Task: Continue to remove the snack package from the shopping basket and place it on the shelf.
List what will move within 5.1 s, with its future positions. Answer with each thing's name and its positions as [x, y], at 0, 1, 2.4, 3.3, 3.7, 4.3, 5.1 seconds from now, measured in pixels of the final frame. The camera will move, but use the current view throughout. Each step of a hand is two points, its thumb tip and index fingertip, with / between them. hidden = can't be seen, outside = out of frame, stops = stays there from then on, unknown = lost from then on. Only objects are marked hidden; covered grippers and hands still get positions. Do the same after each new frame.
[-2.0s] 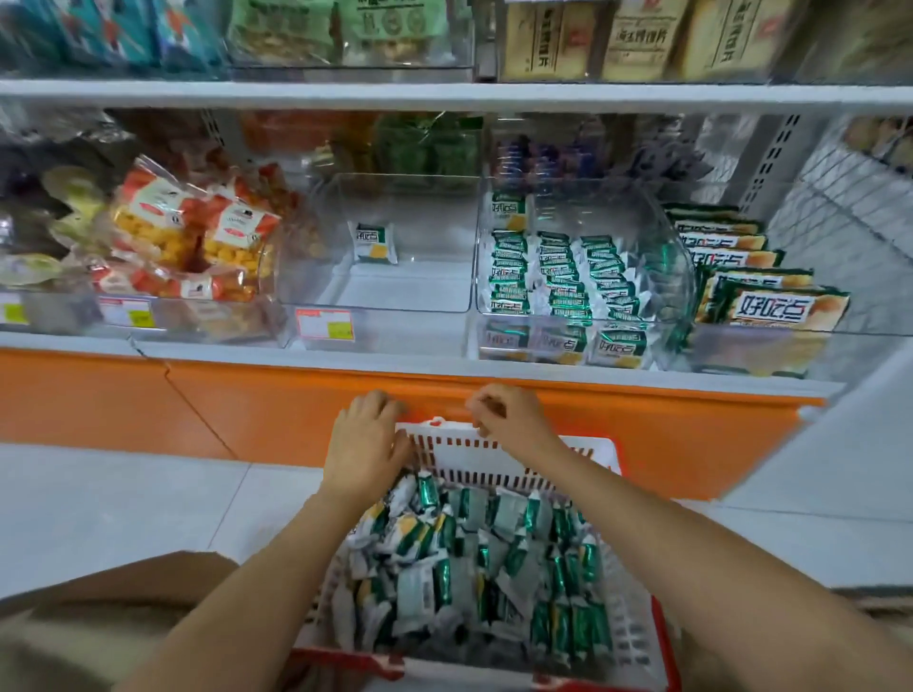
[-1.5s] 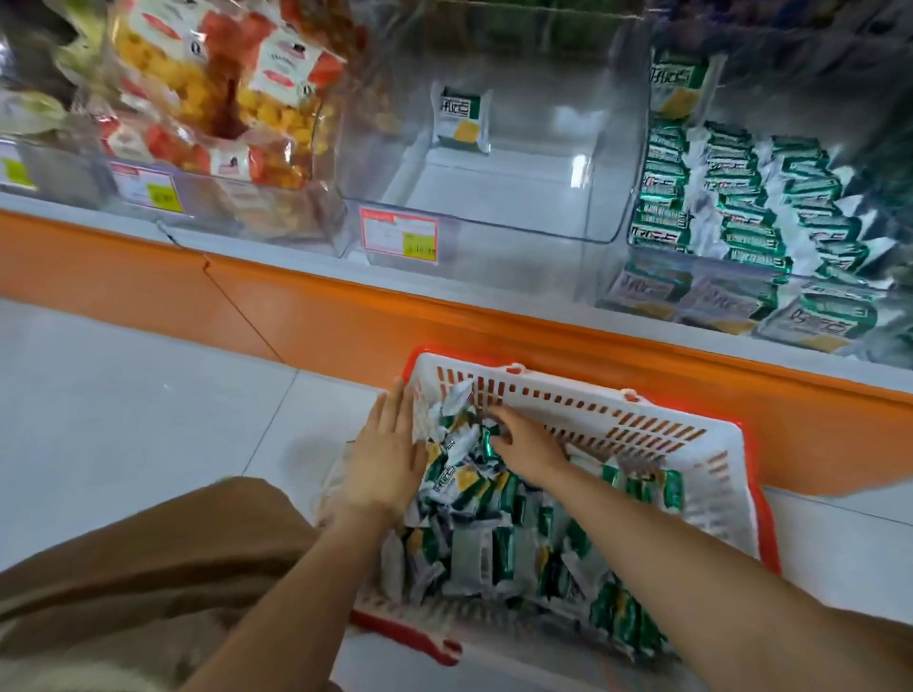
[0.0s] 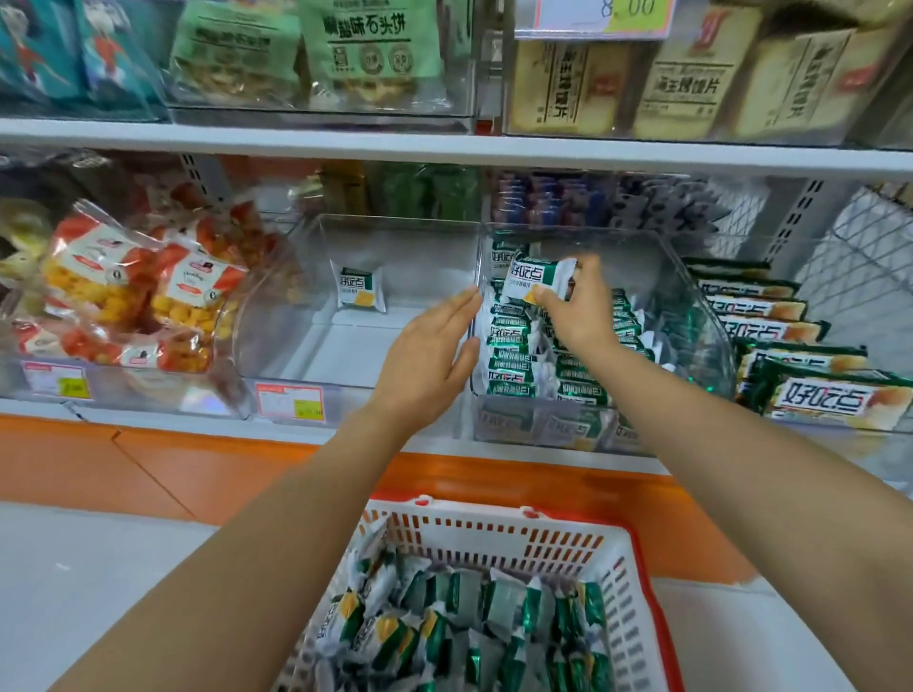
green and white snack packet: [536, 281] [516, 268] stops
green and white snack packet: hidden hidden [374, 586] [405, 521] [448, 504] [520, 366] [507, 283]
left hand: [478, 335]/[477, 295] [476, 334]/[479, 297] [317, 579]/[305, 522] [398, 533]/[392, 538] [442, 512]/[430, 484] [510, 370]/[506, 364] [487, 345]/[481, 291]
right hand: [534, 286]/[566, 266] [518, 282]/[536, 258] [373, 572]/[383, 551] [415, 527]/[415, 492] [457, 499]/[454, 471] [531, 373]/[533, 337] [517, 284]/[526, 266]

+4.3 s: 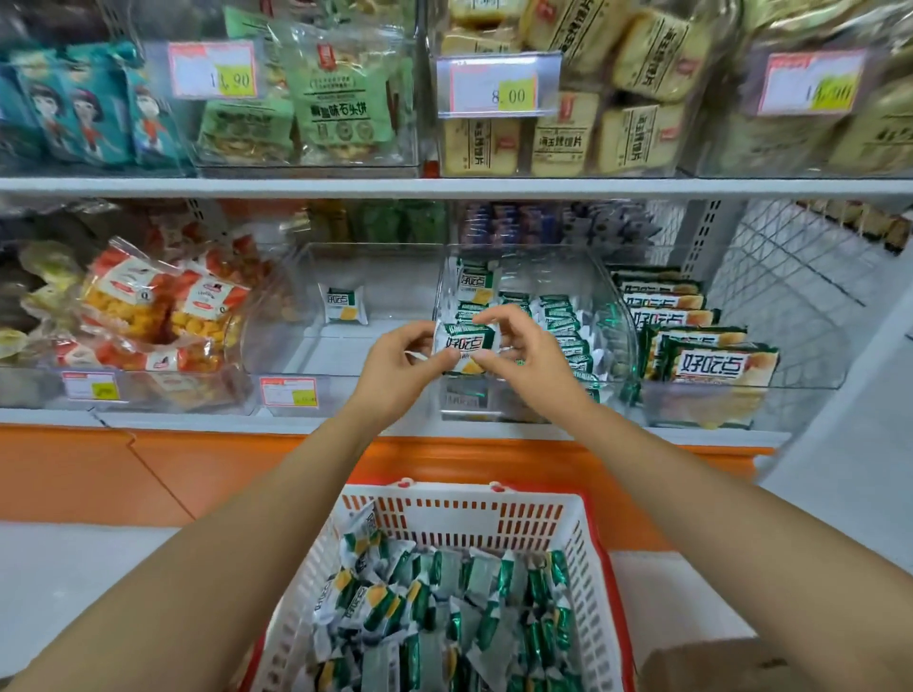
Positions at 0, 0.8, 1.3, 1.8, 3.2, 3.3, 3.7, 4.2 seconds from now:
green and white snack packet: [466, 345] [468, 293] stops
green and white snack packet: [374, 605] [374, 605] [374, 605] [374, 605] [369, 570] [368, 532] [445, 373] [488, 302]
left hand: [459, 349]/[456, 345] [447, 338]/[440, 295] [444, 340]/[438, 297] [426, 363]/[431, 341] [310, 541]/[300, 502] [316, 515]/[310, 483] [370, 397]/[367, 354] [448, 350]/[434, 302]
right hand: [475, 351]/[475, 323] [477, 294]/[483, 278] [472, 305]/[486, 271] [453, 324]/[449, 315] [370, 579]/[367, 542] [370, 542]/[373, 506] [449, 387]/[457, 350] [489, 312]/[502, 288]

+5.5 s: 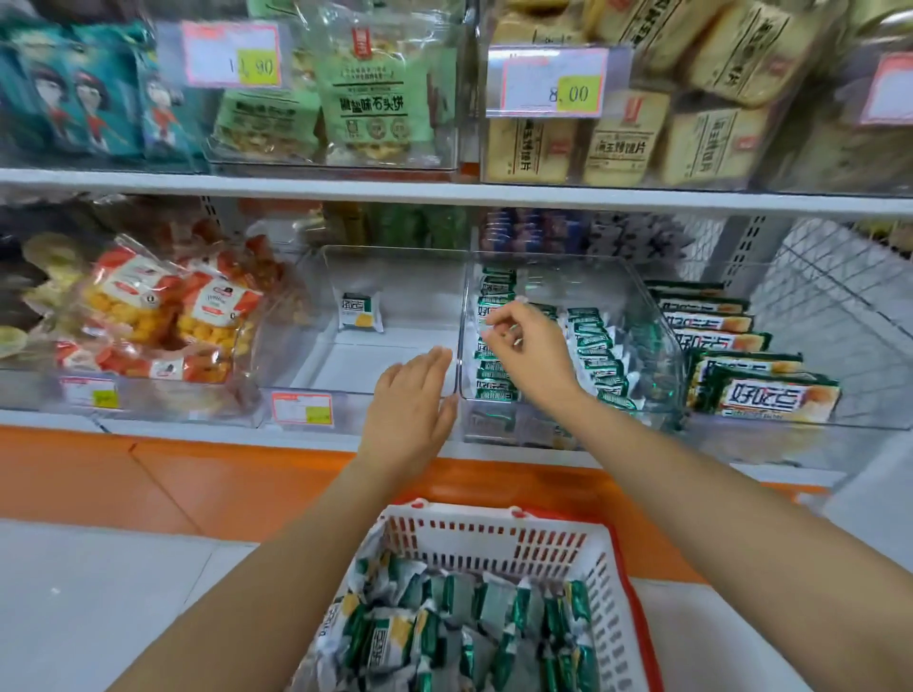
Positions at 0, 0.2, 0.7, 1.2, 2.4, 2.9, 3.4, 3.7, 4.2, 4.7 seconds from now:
green and white snack packet: [387, 639] [387, 639] [387, 639] [382, 647] [526, 334] [496, 320] [495, 322] [497, 329] [496, 333] [502, 319]
left hand: [452, 393]/[445, 360] [401, 442]/[408, 408] [331, 582]/[315, 534] [319, 589]/[311, 541] [471, 390]/[470, 343] [471, 384]/[472, 340] [470, 382]/[470, 340] stops
right hand: [487, 331]/[487, 326] [444, 393]/[442, 397] [398, 587]/[400, 581] [388, 639]/[400, 615] [527, 341]/[548, 321] [498, 326]/[522, 319] [496, 329]/[521, 311] [504, 333]/[528, 300] [501, 348]/[504, 331] [511, 321]/[512, 316]

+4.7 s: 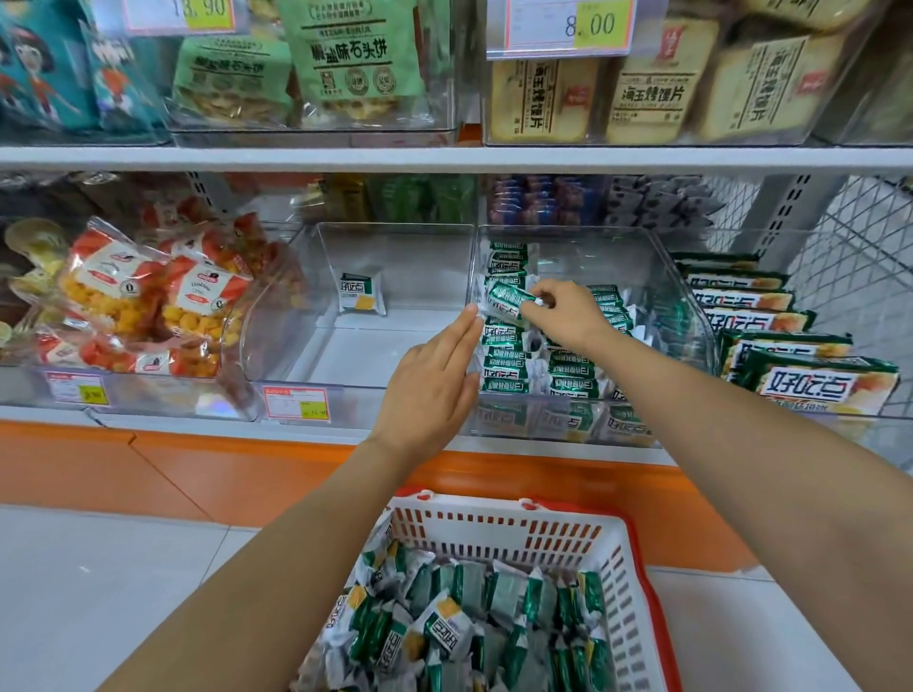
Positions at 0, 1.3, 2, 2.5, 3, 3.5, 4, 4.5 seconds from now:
left hand: [475, 368]/[476, 320] [476, 366]/[477, 319] [479, 369]/[475, 314] [476, 369]/[474, 318] [476, 370]/[475, 317] [449, 398]/[451, 354] [327, 547]/[326, 506] [320, 575]/[310, 527]
right hand: [521, 303]/[522, 297] [504, 309]/[533, 314] [513, 307]/[524, 316] [516, 287]/[530, 307] [511, 299]/[536, 288] [486, 309]/[484, 309] [385, 520]/[383, 519] [366, 541]/[377, 533]

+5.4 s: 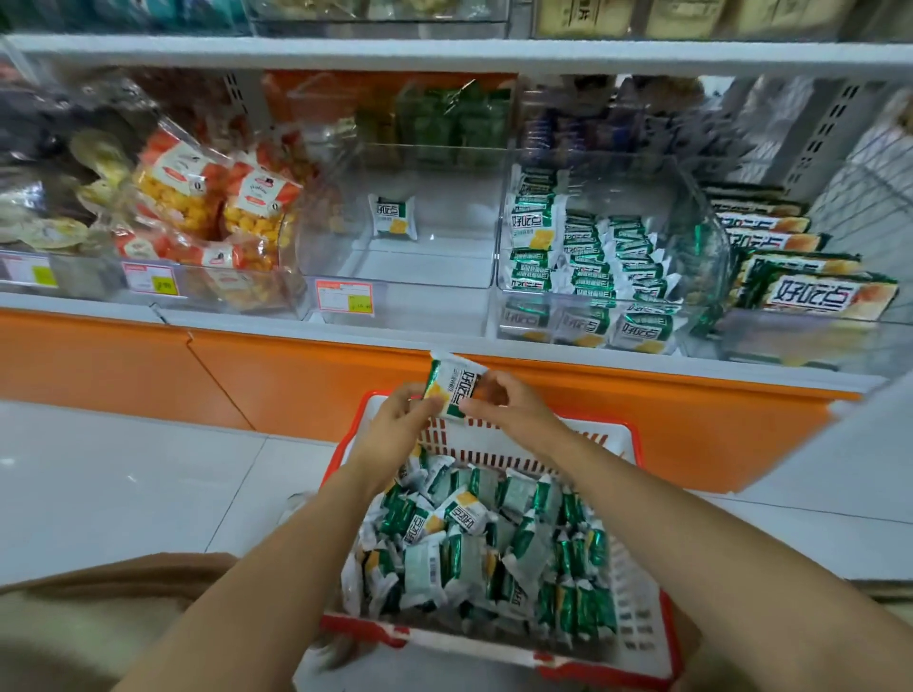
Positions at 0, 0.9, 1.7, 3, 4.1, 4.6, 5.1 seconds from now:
green and white snack packet: [454, 384] [577, 203] [528, 240] [531, 232] stops
green and white snack packet: [465, 512] [465, 512] [465, 512] [461, 511] [481, 380] [562, 235] [533, 245]
left hand: [446, 398]/[442, 397] [513, 246]/[506, 200] [502, 260]/[503, 219] [378, 459]/[355, 412] [410, 397]/[421, 374] [504, 295]/[506, 236] [510, 299]/[498, 252]
right hand: [457, 401]/[468, 386] [582, 210]/[597, 187] [529, 244]/[546, 222] [456, 482]/[452, 472] [480, 382]/[492, 358] [562, 240]/[581, 220] [534, 248]/[560, 223]

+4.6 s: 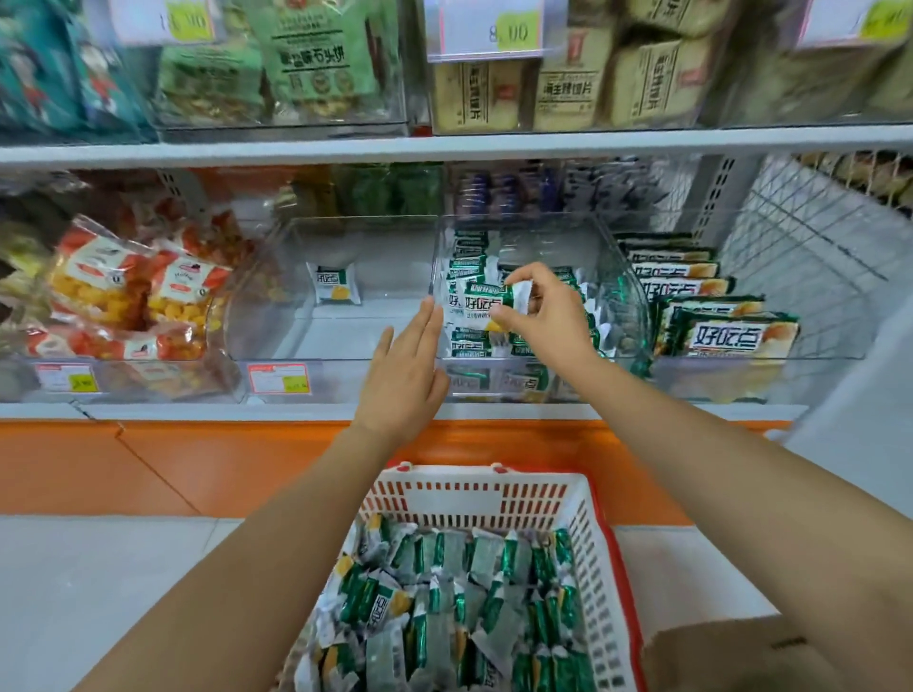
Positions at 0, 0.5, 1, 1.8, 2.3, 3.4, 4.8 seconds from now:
green and white snack packet: [489, 302] [468, 307] stops
green and white snack packet: hidden hidden hidden hidden [432, 608] [474, 395] [468, 327]
left hand: [440, 364]/[437, 306] [447, 366]/[432, 320] [449, 369]/[438, 316] [330, 547]/[314, 500] [325, 566]/[299, 516] [458, 409]/[434, 384] [440, 383]/[431, 321]
right hand: [490, 306]/[506, 286] [470, 311]/[492, 285] [479, 310]/[502, 278] [391, 555]/[397, 555] [419, 622]/[435, 608] [482, 404]/[492, 374] [474, 328]/[479, 303]

